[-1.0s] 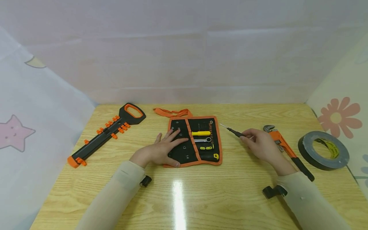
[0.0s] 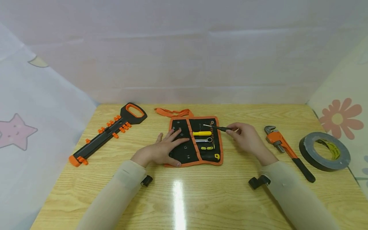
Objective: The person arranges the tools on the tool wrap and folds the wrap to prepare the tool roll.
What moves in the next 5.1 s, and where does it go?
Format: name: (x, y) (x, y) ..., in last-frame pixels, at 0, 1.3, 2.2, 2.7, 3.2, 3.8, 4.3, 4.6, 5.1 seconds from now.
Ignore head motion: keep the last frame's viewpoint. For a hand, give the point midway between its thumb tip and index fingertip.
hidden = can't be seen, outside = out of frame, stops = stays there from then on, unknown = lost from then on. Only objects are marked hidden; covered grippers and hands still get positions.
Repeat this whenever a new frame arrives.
small black screwdriver: (220, 128) (206, 128) (201, 127) (198, 128) (196, 128) stops
right hand: (222, 130) (207, 127) (201, 126) (198, 126) (195, 126) (193, 127) (203, 126) (210, 127) (221, 131)

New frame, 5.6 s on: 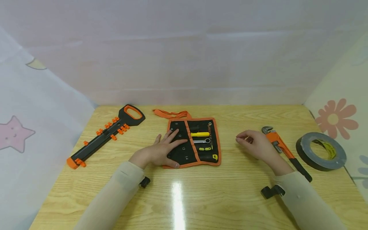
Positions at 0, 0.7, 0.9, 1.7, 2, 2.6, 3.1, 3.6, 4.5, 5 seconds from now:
small silver wrench: (252, 138) (252, 138) (253, 141) (248, 142) (247, 142) (243, 135) (231, 131) (218, 127) (202, 123) (198, 124)
right hand: (232, 139) (246, 148) (249, 151) (250, 155) (249, 155) (245, 146) (236, 137) (225, 130) (208, 125) (203, 123)

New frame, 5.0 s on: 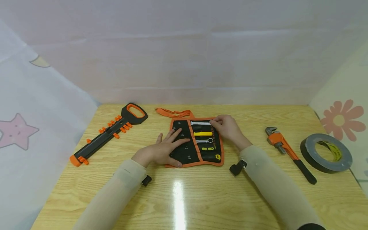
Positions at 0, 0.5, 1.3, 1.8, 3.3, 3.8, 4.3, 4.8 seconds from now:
right hand: (206, 123) (204, 120) (199, 121) (195, 123) (210, 132) (211, 153) (210, 160) (210, 159)

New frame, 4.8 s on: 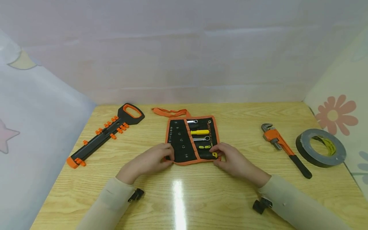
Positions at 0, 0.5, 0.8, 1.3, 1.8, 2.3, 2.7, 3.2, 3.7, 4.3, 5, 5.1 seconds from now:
black and orange tool wrap: (193, 141) (193, 138) (193, 137) (193, 135) (193, 134) stops
left hand: (168, 162) (168, 156) (167, 152) (168, 145) (169, 141) (170, 139) (169, 137) (171, 135) (172, 138) (174, 136) (174, 132) (174, 131)
right hand: (207, 157) (207, 156) (208, 153) (208, 147) (207, 140) (205, 144) (204, 142) (204, 137) (204, 134) stops

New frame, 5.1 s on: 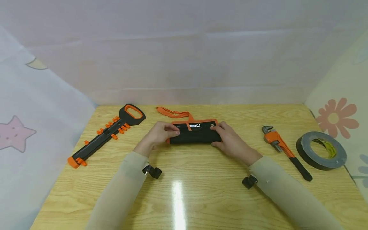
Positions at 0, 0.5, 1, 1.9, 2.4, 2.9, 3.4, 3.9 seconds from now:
black and orange tool wrap: (194, 133) (194, 132) (194, 131) (193, 130) (193, 129) (193, 126) (193, 124) (193, 123)
left hand: (175, 132) (175, 130) (174, 129) (174, 129) (173, 125) (173, 122) (172, 119) (174, 123)
right hand: (206, 136) (206, 134) (204, 131) (204, 129) (203, 127) (204, 123) (202, 116) (202, 117)

